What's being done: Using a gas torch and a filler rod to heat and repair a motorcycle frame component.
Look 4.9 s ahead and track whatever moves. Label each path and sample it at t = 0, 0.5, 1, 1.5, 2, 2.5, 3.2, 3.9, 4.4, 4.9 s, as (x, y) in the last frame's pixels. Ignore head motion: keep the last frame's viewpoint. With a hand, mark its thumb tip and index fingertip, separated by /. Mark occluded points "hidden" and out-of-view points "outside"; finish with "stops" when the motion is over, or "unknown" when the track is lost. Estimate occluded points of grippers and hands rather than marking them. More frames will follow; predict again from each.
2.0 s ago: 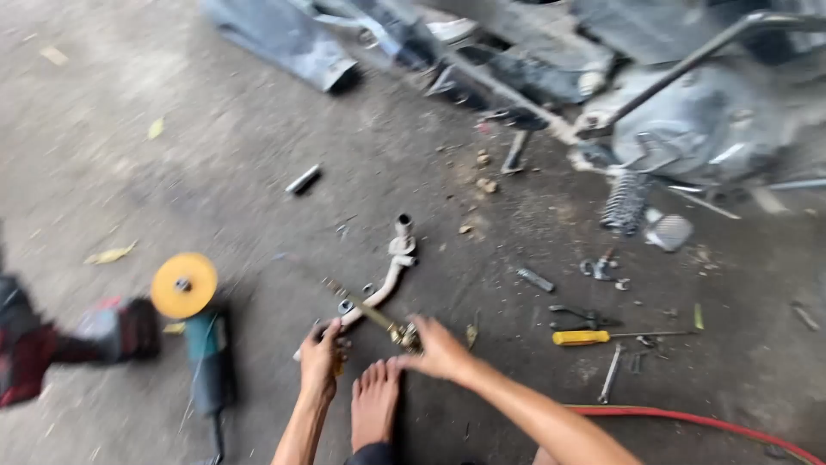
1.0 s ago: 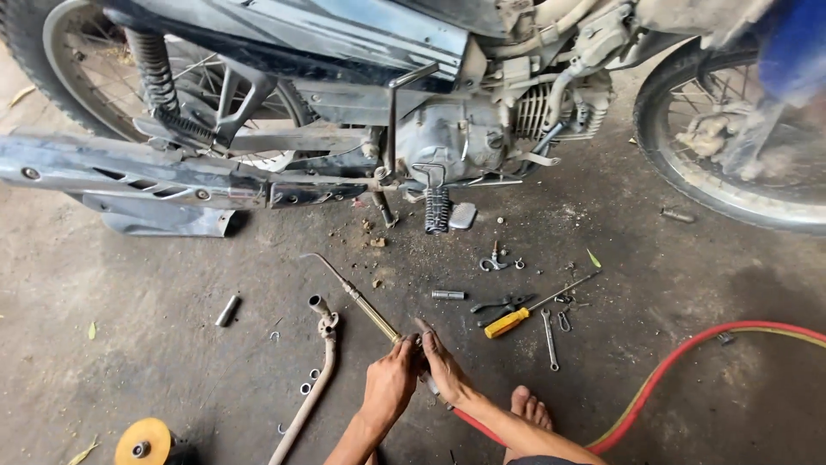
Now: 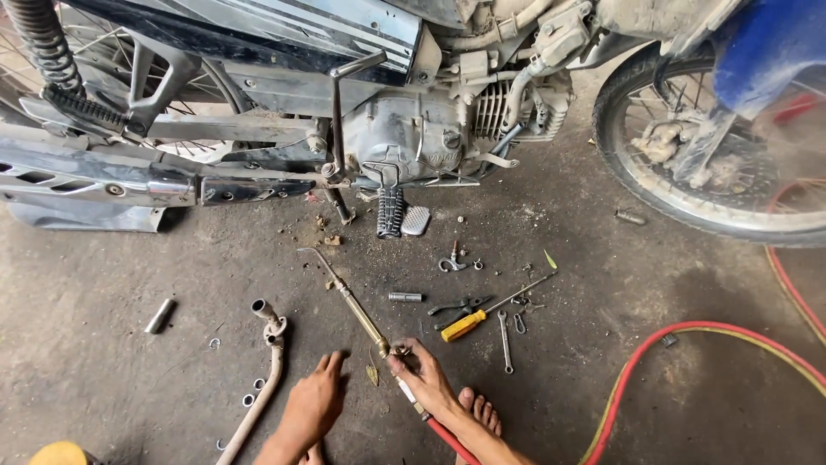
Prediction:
brass gas torch: (368, 324) (339, 327) (326, 330) (331, 329) (327, 328) (312, 318) (298, 336) (316, 328) (363, 313) (361, 315)
yellow lighter: hidden (248, 311) (243, 299) (238, 302) (231, 307) (330, 342) (317, 355) (328, 348) (365, 337) (367, 339)
left hand: (344, 380)/(341, 356) (219, 299)/(251, 305) (220, 296)/(243, 296) (214, 303)/(238, 300) (195, 307)/(232, 307) (334, 341)/(334, 347) (322, 347)/(327, 358) (332, 340)/(336, 352) (370, 334)/(370, 345) (373, 332)/(372, 345)
right hand: (389, 364)/(390, 350) (386, 371)/(381, 351) (378, 368)/(370, 352) (384, 365)/(375, 349) (381, 364)/(372, 351) (382, 350)/(374, 332) (352, 344)/(365, 364) (373, 335)/(383, 359) (430, 347)/(425, 339) (427, 346)/(421, 342)

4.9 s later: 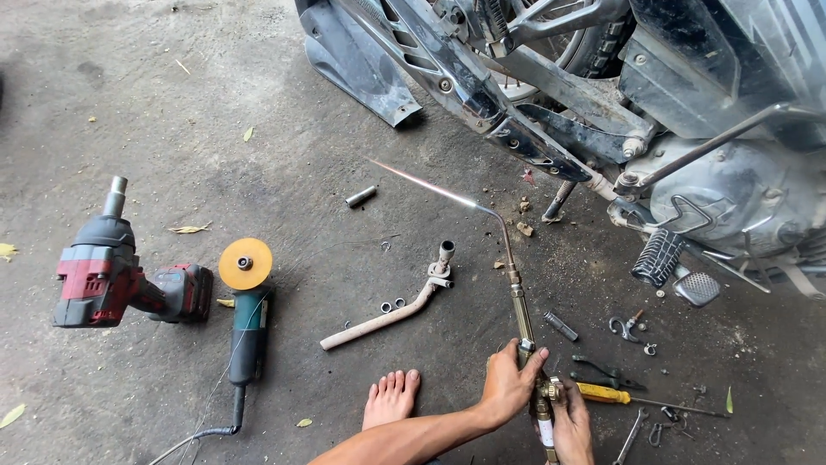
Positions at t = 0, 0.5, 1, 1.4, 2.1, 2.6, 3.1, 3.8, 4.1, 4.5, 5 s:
brass gas torch: (523, 320) (522, 321) (525, 322) (540, 342) (556, 355) (572, 370) (581, 381) (612, 429) (607, 434) (593, 459) outside
yellow lighter: (525, 350) (525, 351) (515, 347) (465, 375) stops
thin filler wire: (227, 366) (227, 366) (227, 366) (227, 366) (272, 301) hidden hidden (423, 316) (439, 284) (427, 244) (415, 205)
left hand: (547, 354)/(532, 361) (549, 357)/(533, 363) (538, 345)/(531, 357) (402, 319)/(401, 313) (300, 274)/(297, 259) (365, 353)/(368, 333) (410, 373)/(399, 372) (433, 313)/(413, 315) (427, 279)/(405, 290) (408, 258)/(415, 248) (382, 223)/(392, 209)
right hand: (557, 391)/(550, 381) (557, 392)/(550, 386) (558, 395)/(552, 384) (577, 403)/(561, 393) (587, 427)/(579, 405) (603, 446)/(589, 427) (604, 462)/(610, 447) outside outside outside outside

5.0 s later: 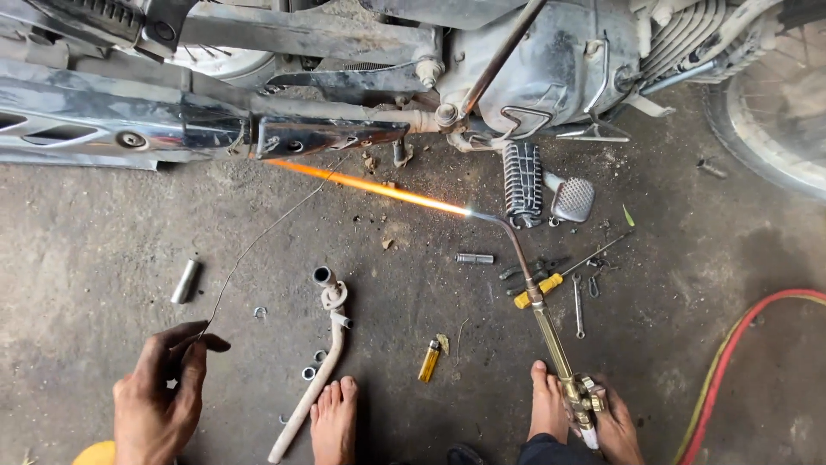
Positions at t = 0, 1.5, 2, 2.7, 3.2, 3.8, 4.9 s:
brass gas torch: (552, 342) (538, 371) (532, 373) (517, 322) (506, 292) (501, 285) (499, 283)
thin filler wire: (222, 294) (278, 336) (275, 340) (307, 260) (346, 213) (344, 216) (336, 223)
left hand: (201, 353)/(198, 327) (284, 393)/(250, 376) (342, 390)/(338, 373) (297, 285)/(301, 261) (334, 244)/(346, 222) (339, 252)/(346, 230) (330, 262)/(336, 243)
right hand: (544, 368)/(538, 382) (453, 378)/(465, 365) (458, 400)/(457, 361) (551, 378)/(553, 361) (543, 360)/(558, 336) (537, 351)/(555, 330) (535, 348)/(554, 328)

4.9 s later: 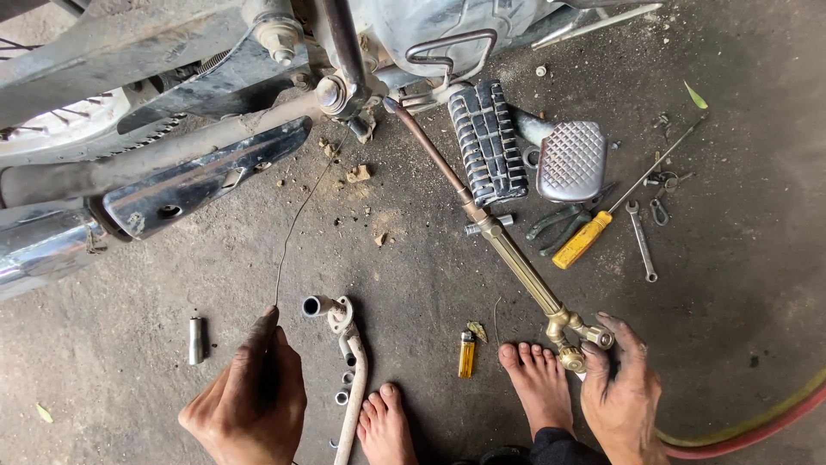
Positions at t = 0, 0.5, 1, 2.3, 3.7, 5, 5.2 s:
brass gas torch: (524, 271) (527, 269) (535, 263) (535, 268) (546, 270) stops
thin filler wire: (279, 275) (262, 266) (235, 255) (231, 247) (237, 250) (237, 256) (239, 258)
left hand: (269, 337)/(265, 317) (247, 325)/(251, 307) (208, 317)/(221, 295) (198, 304)/(219, 294) (209, 306)/(225, 289) (210, 309)/(229, 296) (211, 306)/(231, 299)
right hand: (589, 349)/(610, 320) (590, 349)/(612, 321) (524, 367)/(539, 337) (612, 351)/(628, 321) (622, 355)/(635, 325) stops

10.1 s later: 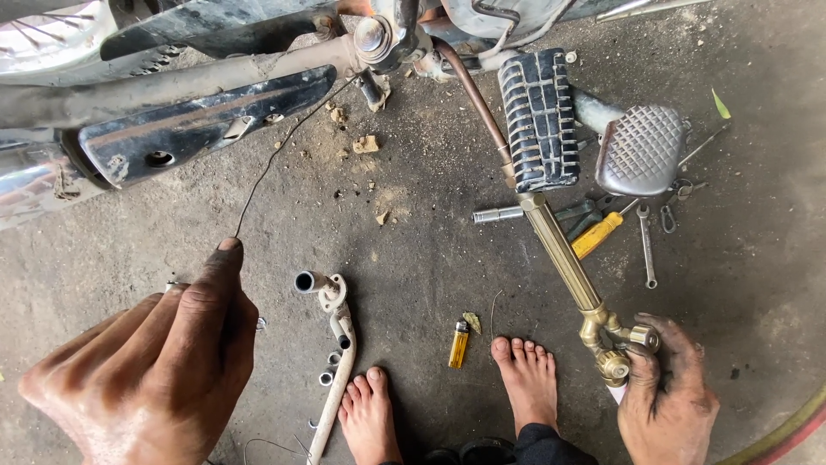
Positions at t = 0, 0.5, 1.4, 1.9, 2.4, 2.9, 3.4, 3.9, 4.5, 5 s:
thin filler wire: (246, 207) (248, 207) (250, 200) (252, 199) (241, 203) (236, 225) (281, 287) (282, 297) stops
left hand: (206, 268)/(228, 252) (211, 264)/(230, 254) (216, 249)/(235, 241) (220, 251)/(240, 235) (202, 259)/(226, 248) (198, 288)/(220, 265) (263, 365)/(274, 331) (278, 392)/(266, 360) (274, 382)/(269, 352) (265, 369)/(262, 346)

